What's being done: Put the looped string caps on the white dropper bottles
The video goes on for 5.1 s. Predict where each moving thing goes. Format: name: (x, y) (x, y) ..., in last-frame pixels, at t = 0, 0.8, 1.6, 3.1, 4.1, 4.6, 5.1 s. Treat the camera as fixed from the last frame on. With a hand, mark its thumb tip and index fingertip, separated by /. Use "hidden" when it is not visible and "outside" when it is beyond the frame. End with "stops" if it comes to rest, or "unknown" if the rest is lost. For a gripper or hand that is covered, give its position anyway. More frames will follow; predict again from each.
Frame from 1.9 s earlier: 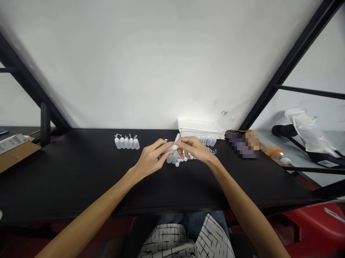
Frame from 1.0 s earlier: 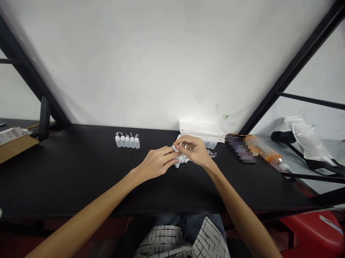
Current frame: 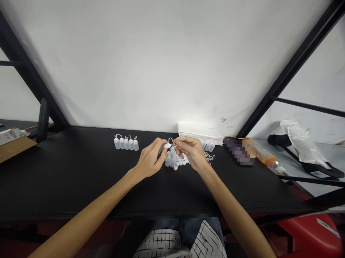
white dropper bottle with looped cap: (164, 148) (165, 147) (166, 148) (149, 145) (138, 147) stops
left hand: (165, 149)/(168, 146) (166, 148)/(170, 146) (168, 149)/(172, 147) (131, 125)/(136, 124) (128, 128)/(133, 126) (160, 150)/(158, 148) (169, 163)/(169, 160)
right hand: (177, 141)/(174, 142) (176, 141)/(174, 142) (175, 143)/(174, 143) (158, 138)/(156, 141) (143, 138)/(141, 140) (175, 131)/(175, 134) (202, 138)/(201, 141)

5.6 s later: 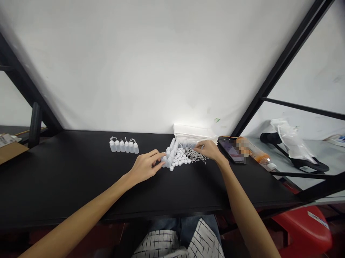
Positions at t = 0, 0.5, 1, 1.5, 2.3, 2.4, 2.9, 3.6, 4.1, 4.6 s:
white looped string tip cover: hidden hidden hidden hidden (185, 151) (181, 151) (173, 158) stops
left hand: (163, 161)/(166, 157) (162, 161)/(162, 164) (162, 161)/(164, 163) (166, 167)/(170, 164) (169, 167)/(170, 162) (170, 167)/(173, 162) (169, 166)/(173, 155) (168, 161)/(171, 155) stops
right hand: (195, 148)/(195, 150) (198, 147)/(196, 149) (197, 145)/(197, 147) (193, 152)/(195, 154) (186, 151)/(187, 151) (182, 153)/(182, 154) (172, 160)/(172, 161) (172, 156)/(170, 158) (171, 160)/(169, 160) (171, 160)/(171, 160)

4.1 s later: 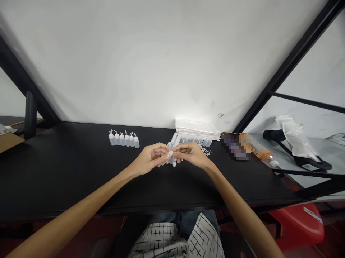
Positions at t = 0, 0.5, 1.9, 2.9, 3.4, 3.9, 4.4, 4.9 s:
white looped string tip cover: (172, 153) (173, 153) (173, 155) (171, 170) (172, 159) (170, 164) (170, 163) (172, 160)
right hand: (173, 155)/(171, 155) (173, 155)/(172, 155) (173, 155)/(170, 153) (171, 163)/(169, 162) (174, 155)/(172, 151) (174, 157)/(170, 154) (175, 156)/(171, 153) (175, 155)/(170, 149)

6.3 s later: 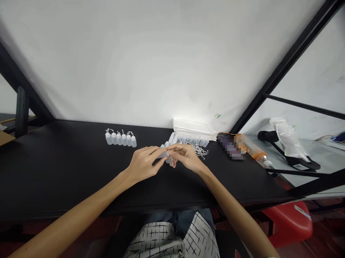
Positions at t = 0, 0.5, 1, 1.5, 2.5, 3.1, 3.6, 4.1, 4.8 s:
white looped string tip cover: (168, 156) (166, 144) (160, 143) (159, 144) (158, 147) (158, 147) (157, 145) (158, 145) (160, 146)
white needle screw cap: (171, 164) (171, 164) (171, 164) (172, 164) (176, 156) (171, 156) (170, 154) (170, 155) (172, 156)
left hand: (165, 157)/(169, 151) (166, 151)/(169, 149) (166, 151)/(163, 137) (168, 156)/(166, 148) (168, 160)/(170, 153) stops
right hand: (170, 153)/(165, 151) (176, 146)/(173, 144) (180, 146)/(180, 148) (173, 160)/(171, 162) (176, 159)/(172, 155) (171, 156)/(171, 159) (172, 153)/(169, 153) (170, 150)/(172, 162) (171, 150)/(173, 163)

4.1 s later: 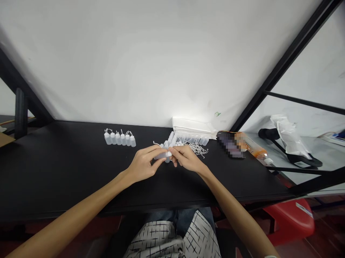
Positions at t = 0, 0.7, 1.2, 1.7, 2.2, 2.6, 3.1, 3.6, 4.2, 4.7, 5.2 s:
white looped string tip cover: (157, 144) (159, 145) (159, 145) (156, 145) (158, 147) (158, 145) (157, 145) (168, 145) (167, 148) (171, 147) (171, 146)
white needle screw cap: (169, 154) (171, 155) (169, 154) (169, 153) (168, 153) (171, 152) (169, 152) (169, 152) (161, 146) (165, 151) (165, 149)
left hand: (164, 156)/(169, 152) (165, 158)/(171, 153) (164, 158)/(170, 153) (164, 156)/(170, 150) (164, 157)/(171, 152) (167, 156)/(172, 151) (167, 157)/(171, 150) (168, 157)/(172, 145) (162, 148)/(164, 148) (166, 152)/(169, 152) (166, 151)/(168, 152)
right hand: (169, 149)/(171, 161) (170, 148)/(172, 162) (168, 153)/(171, 159) (169, 155)/(169, 153) (168, 151)/(171, 160) (169, 153)/(169, 157) (169, 151)/(174, 161) (173, 147)/(169, 141) (171, 151)/(168, 146) (176, 143)/(175, 137) (178, 143)/(177, 143)

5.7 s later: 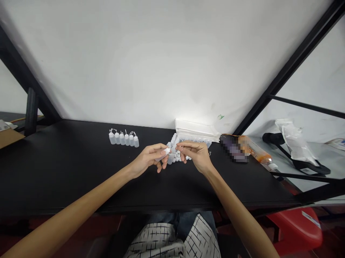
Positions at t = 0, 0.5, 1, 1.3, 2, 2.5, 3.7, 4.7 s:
white looped string tip cover: (174, 147) (176, 147) (174, 149) (174, 150) (174, 150) (174, 151) (173, 166) (174, 157)
white needle screw cap: (168, 150) (168, 151) (169, 153) (170, 153) (169, 153) (170, 153) (169, 161) (170, 159)
left hand: (168, 151)/(171, 154) (169, 152)/(172, 155) (169, 153)/(172, 157) (170, 153)/(173, 157) (170, 153)/(173, 157) (170, 154)/(173, 157) (173, 161)/(172, 168) (172, 160)/(174, 162)
right hand: (179, 149)/(177, 146) (182, 147)/(179, 145) (179, 150)/(176, 149) (178, 150)/(176, 149) (178, 150)/(175, 149) (178, 151)/(176, 150) (178, 160)/(173, 157) (176, 159)/(173, 153)

